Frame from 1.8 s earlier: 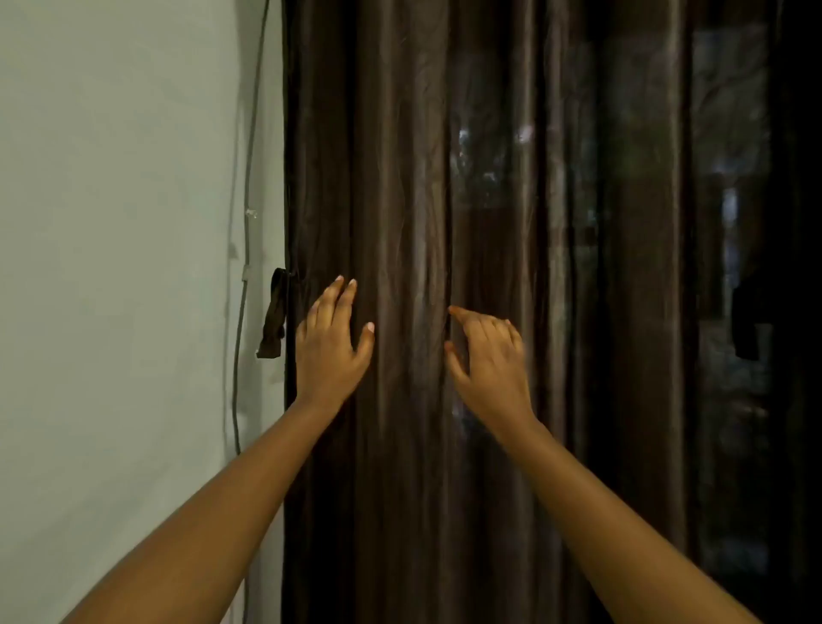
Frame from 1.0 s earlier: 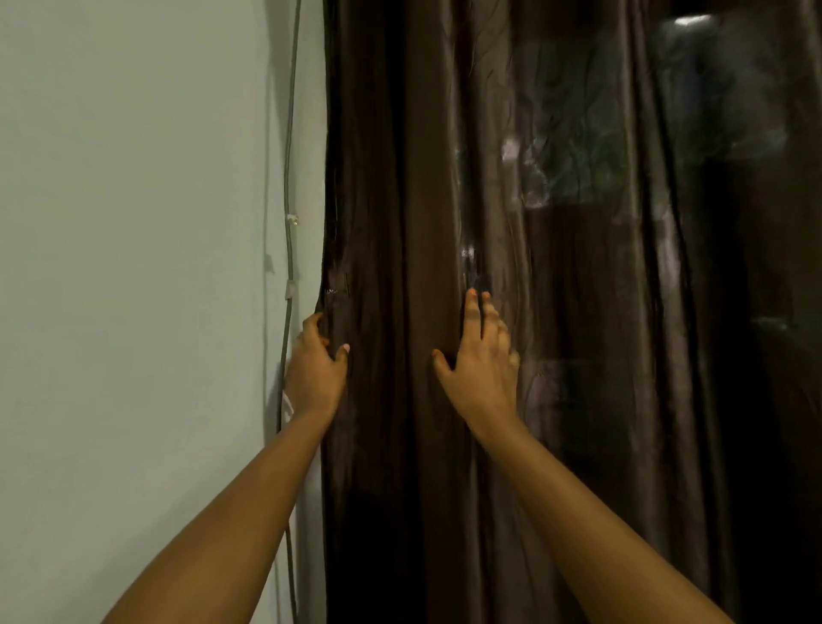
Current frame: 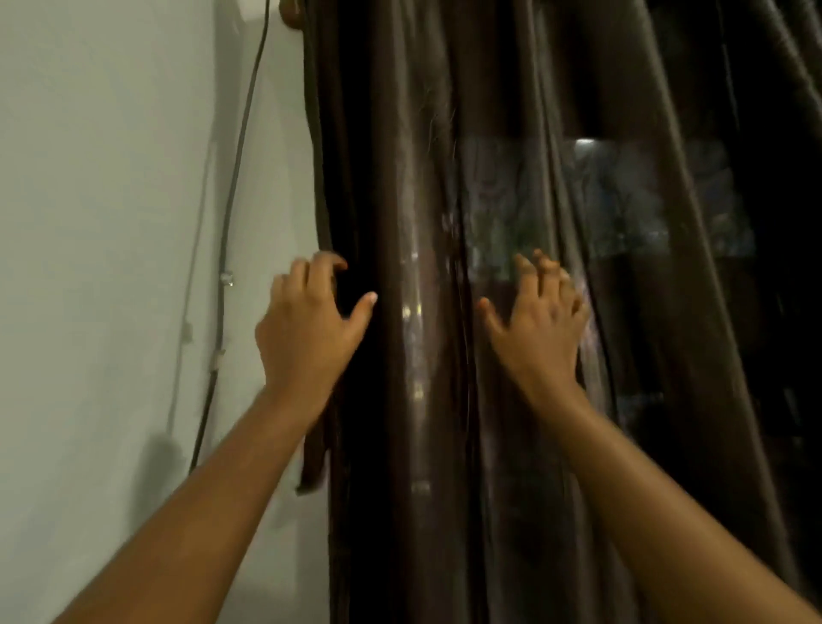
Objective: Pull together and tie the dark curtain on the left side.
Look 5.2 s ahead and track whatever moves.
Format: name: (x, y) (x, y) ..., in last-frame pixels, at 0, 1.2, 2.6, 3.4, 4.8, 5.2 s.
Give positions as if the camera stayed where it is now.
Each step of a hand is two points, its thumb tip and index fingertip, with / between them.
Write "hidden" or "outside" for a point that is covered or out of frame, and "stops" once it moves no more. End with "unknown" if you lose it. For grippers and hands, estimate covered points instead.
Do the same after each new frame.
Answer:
dark brown curtain: (514, 347) (624, 238) (434, 281) (403, 371) (430, 392) (430, 398)
left hand: (373, 293)/(339, 262) (603, 198)/(584, 150) (434, 334)/(438, 278) (354, 475)/(306, 434) (381, 420)/(374, 404) (384, 420)/(383, 408)
right hand: (486, 297)/(523, 255) (665, 186)/(676, 175) (467, 316)/(469, 254) (390, 452)/(379, 409) (398, 439)/(393, 402) (395, 459)/(390, 426)

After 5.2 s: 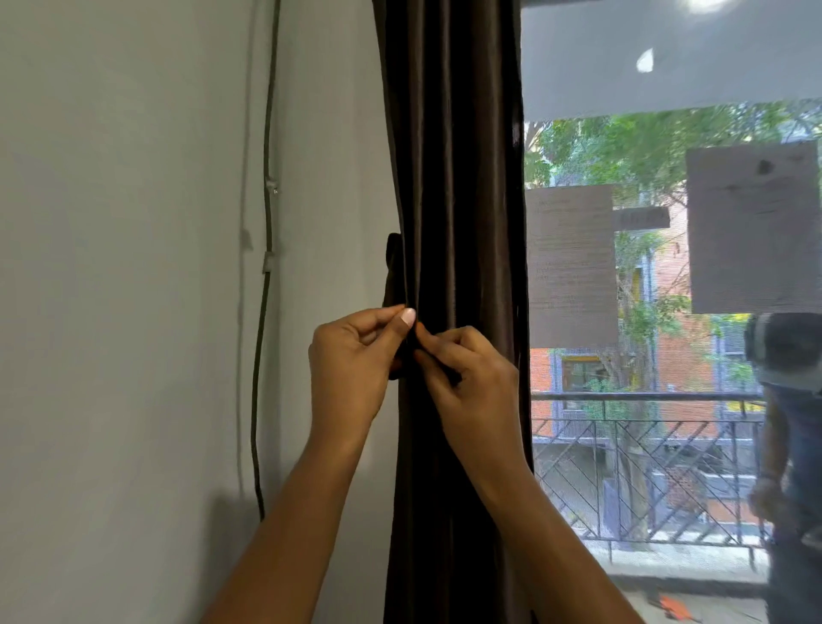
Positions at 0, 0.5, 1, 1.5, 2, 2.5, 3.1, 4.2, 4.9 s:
dark brown curtain: (460, 296) (456, 297) (473, 306) (514, 298) (525, 303) (485, 310) (531, 296) (532, 310) (521, 304)
left hand: (409, 311)/(409, 300) (391, 315)/(379, 299) (433, 320)/(420, 309) (480, 312)/(478, 308) (497, 299)/(491, 302) (445, 321)/(433, 314) (502, 313)/(499, 308) (509, 324)/(506, 310) (504, 318)/(500, 316)
right hand: (419, 348)/(415, 318) (435, 317)/(472, 288) (482, 340)/(483, 319) (493, 337)/(487, 307) (521, 340)/(507, 314) (520, 332)/(524, 306) (516, 340)/(504, 304) (564, 321)/(556, 309) (511, 355)/(498, 323)

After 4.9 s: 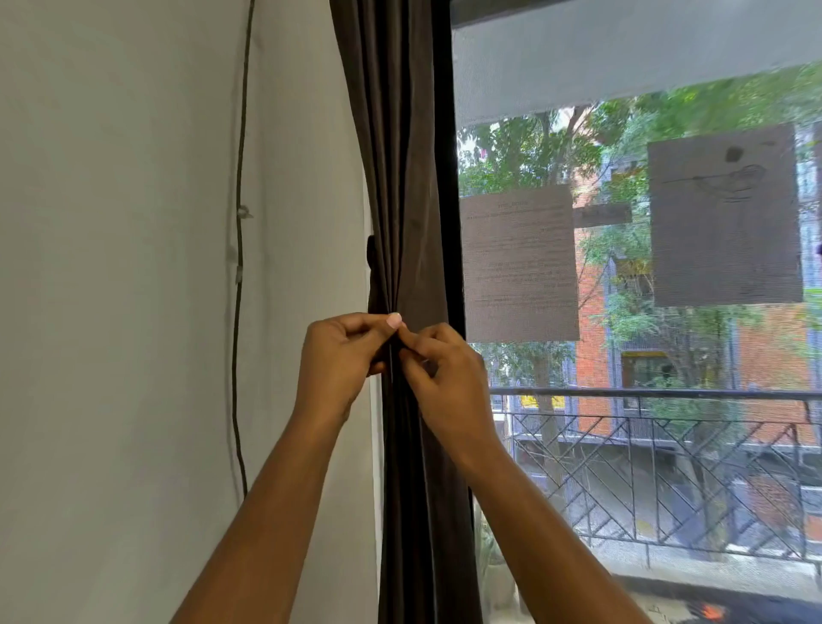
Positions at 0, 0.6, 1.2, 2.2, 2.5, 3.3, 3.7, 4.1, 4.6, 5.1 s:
dark brown curtain: (414, 302) (398, 310) (412, 286) (418, 271) (416, 272) (394, 277) (386, 288) (383, 286) (357, 288) (350, 289)
left hand: (394, 315)/(397, 313) (367, 310)/(354, 283) (396, 252)/(381, 251) (396, 247)/(392, 257) (392, 252)/(383, 252) (390, 263)/(380, 257) (380, 264)/(376, 260) (380, 261)/(379, 273) (325, 272)/(328, 272) (315, 267)/(311, 264)
right hand: (403, 346)/(394, 319) (419, 316)/(422, 321) (429, 268)/(428, 251) (429, 280)/(424, 267) (428, 280)/(440, 284) (407, 278)/(399, 264) (392, 284)/(387, 260) (391, 303)/(372, 280) (381, 298)/(394, 301) (375, 278)/(394, 263)

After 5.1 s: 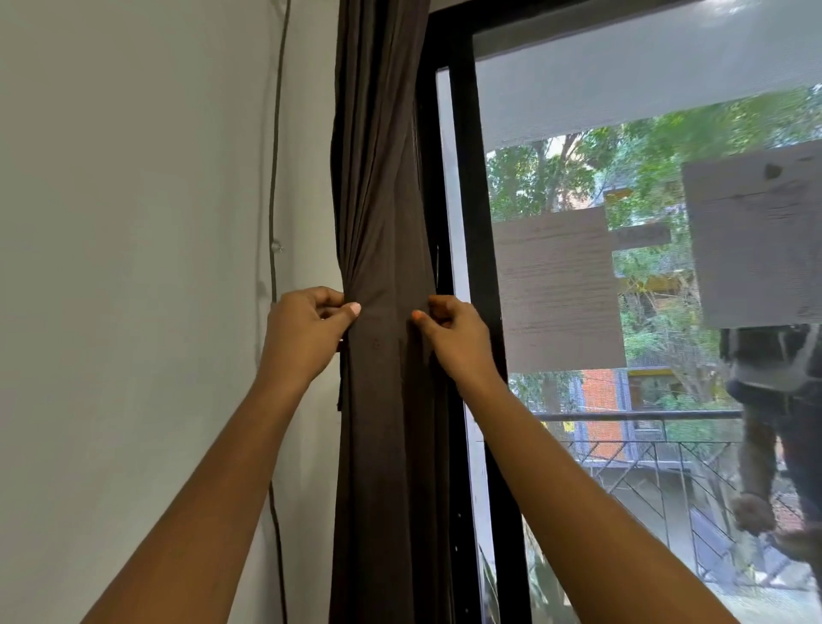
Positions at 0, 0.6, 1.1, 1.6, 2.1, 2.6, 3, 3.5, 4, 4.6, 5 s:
dark brown curtain: (388, 322) (399, 316) (416, 327) (415, 330) (415, 327) (404, 321) (401, 328) (407, 325) (410, 325) (399, 299) (399, 300)
dark fabric curtain tie: (343, 373) (343, 373) (343, 373) (343, 373) (343, 373) (343, 373) (343, 373) (343, 373) (343, 373) (332, 348) (342, 348)
left hand: (354, 301)/(347, 297) (385, 289)/(378, 283) (411, 302)/(397, 297) (415, 302)/(401, 296) (410, 299)/(411, 298) (383, 309)/(374, 299) (369, 306)/(359, 298) (405, 298)/(396, 290) (395, 300)/(405, 286) (377, 258)/(370, 243) (390, 268)/(387, 254)
right hand: (414, 309)/(431, 292) (410, 287)/(420, 282) (429, 314)/(426, 310) (423, 307)/(420, 298) (424, 317)/(418, 295) (456, 319)/(464, 300) (434, 321)/(440, 326) (413, 312)/(412, 278) (404, 303)/(416, 279) (404, 294)/(409, 264) (401, 292)/(401, 261)

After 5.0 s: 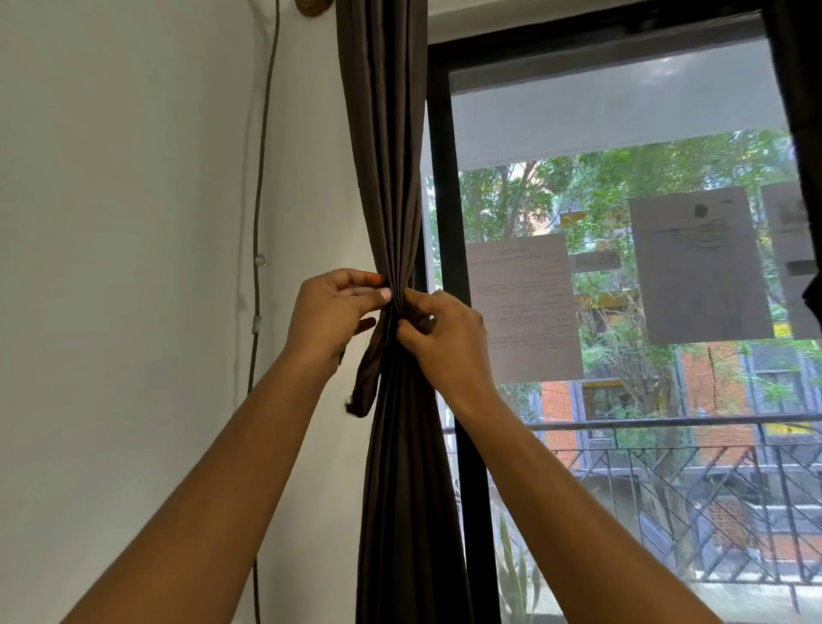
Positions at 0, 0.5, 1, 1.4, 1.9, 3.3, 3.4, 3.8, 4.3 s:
dark brown curtain: (394, 322) (397, 328) (402, 321) (393, 315) (387, 329) (407, 346) (421, 345) stops
dark fabric curtain tie: (367, 367) (360, 362) (364, 333) (431, 301) (395, 311) (421, 304) (420, 303) (412, 308) (416, 301)
left hand: (386, 292)/(383, 279) (399, 284)/(384, 282) (379, 275)/(401, 272) (373, 282)/(392, 281) (385, 288)/(377, 326) (431, 306)/(437, 299) (438, 320)/(436, 304) (415, 294)/(418, 290) (420, 283)/(426, 281)
right hand: (396, 314)/(396, 287) (405, 323)/(386, 302) (436, 297)/(435, 268) (414, 291)/(409, 279) (400, 312)/(393, 301) (437, 301)/(438, 290) (429, 291)/(433, 286) (436, 302)/(438, 304) (419, 313)/(429, 298)

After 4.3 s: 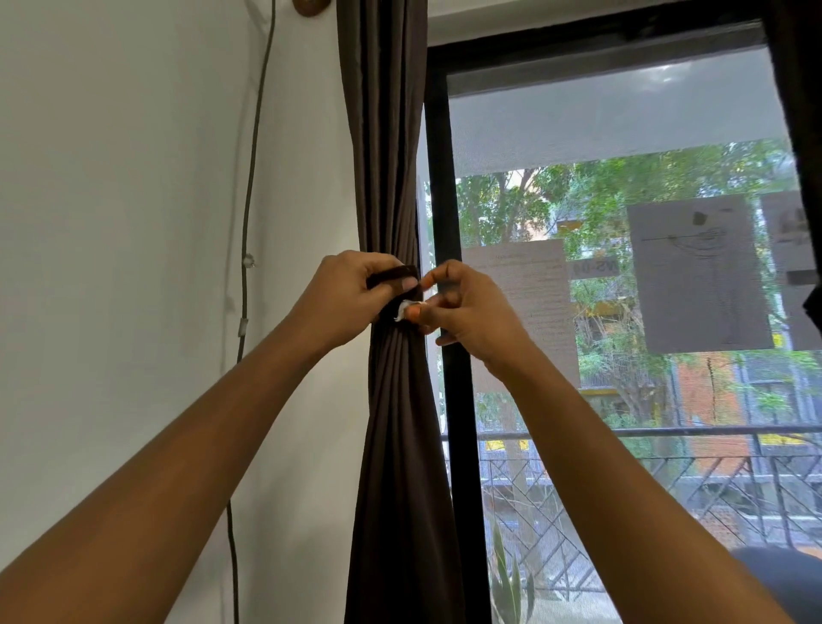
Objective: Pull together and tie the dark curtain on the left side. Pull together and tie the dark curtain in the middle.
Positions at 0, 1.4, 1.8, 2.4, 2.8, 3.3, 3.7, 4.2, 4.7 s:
dark fabric curtain tie: (402, 288) (413, 316) (408, 312) (409, 304) (413, 297) (419, 303) (402, 312) (413, 301) (413, 301)
left hand: (410, 275)/(417, 273) (411, 309)/(401, 305) (400, 318)/(397, 312) (407, 302)/(393, 302) (398, 304)/(392, 304) (393, 338)/(386, 339) (379, 332)/(371, 351) (422, 321)/(403, 332) outside
right hand: (409, 307)/(420, 291) (430, 304)/(414, 307) (418, 300)/(426, 306) (419, 295)/(413, 294) (436, 280)/(430, 278) (469, 270)/(462, 270) (445, 283)/(441, 277) (474, 299)/(479, 283) outside

